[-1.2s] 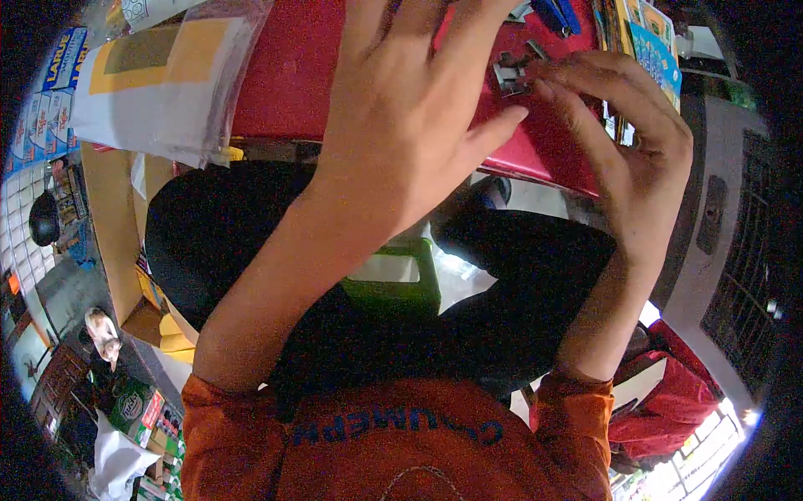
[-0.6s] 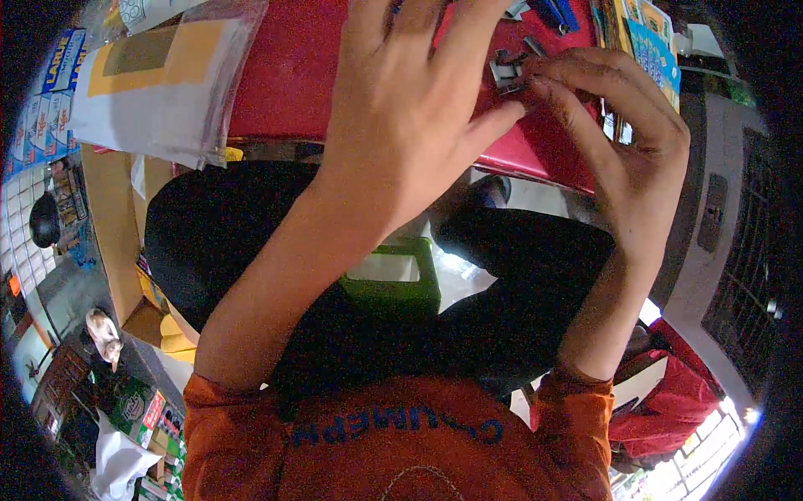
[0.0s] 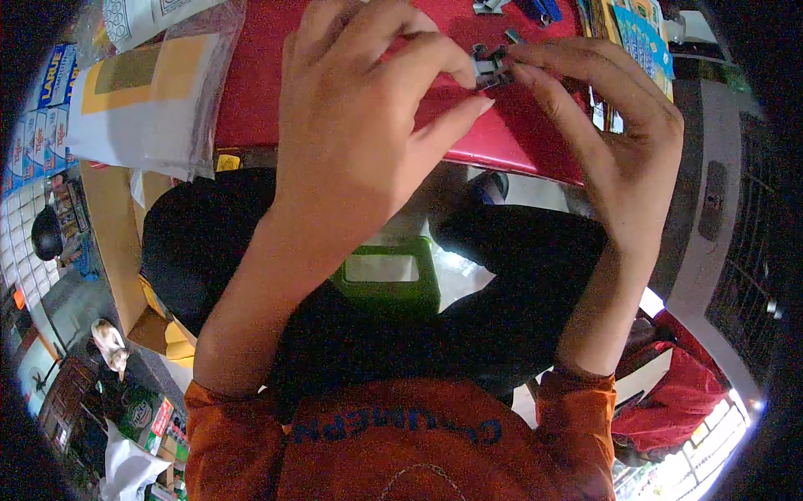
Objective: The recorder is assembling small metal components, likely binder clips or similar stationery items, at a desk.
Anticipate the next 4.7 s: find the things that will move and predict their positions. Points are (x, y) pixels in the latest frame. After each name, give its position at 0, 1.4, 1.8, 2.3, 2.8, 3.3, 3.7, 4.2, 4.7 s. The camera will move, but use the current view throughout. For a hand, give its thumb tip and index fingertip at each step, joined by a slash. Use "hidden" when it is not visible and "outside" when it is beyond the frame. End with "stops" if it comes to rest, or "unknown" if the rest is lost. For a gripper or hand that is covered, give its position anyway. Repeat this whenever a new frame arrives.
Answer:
left hand: (465, 98)/(450, 70) (466, 98)/(465, 78) (462, 96)/(460, 77) (461, 95)/(461, 75) (464, 96)/(464, 68) (469, 95)/(476, 68) (472, 96)/(481, 71) stops
right hand: (537, 82)/(525, 56) (531, 87)/(519, 61) (527, 90)/(514, 62) (527, 103)/(510, 63) (527, 105)/(517, 66) (529, 100)/(519, 66) stops

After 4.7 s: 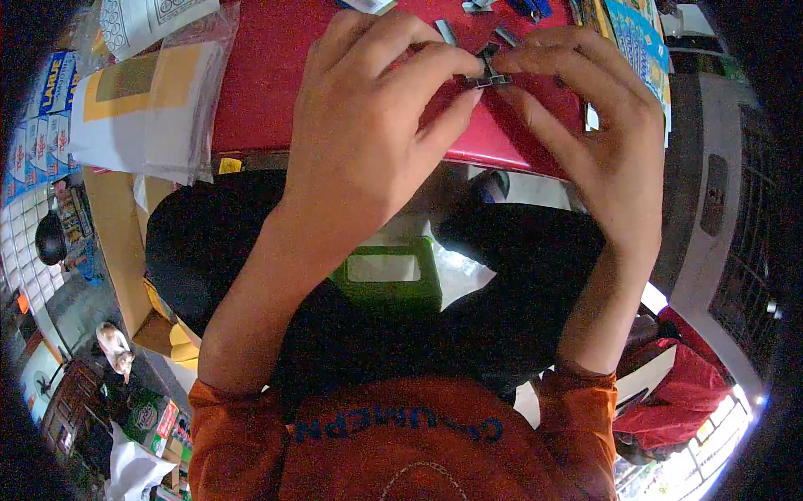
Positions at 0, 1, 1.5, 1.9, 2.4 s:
cluster of metal staple strips: (489, 76) (476, 91) stops
left hand: (467, 94)/(473, 71) (449, 104)/(457, 60) (440, 141)/(457, 59) (432, 148)/(450, 63) (428, 149)/(448, 66)
right hand: (524, 96)/(510, 62) (542, 112)/(535, 55) (550, 126)/(518, 32) (542, 135)/(499, 51) (544, 127)/(516, 54)

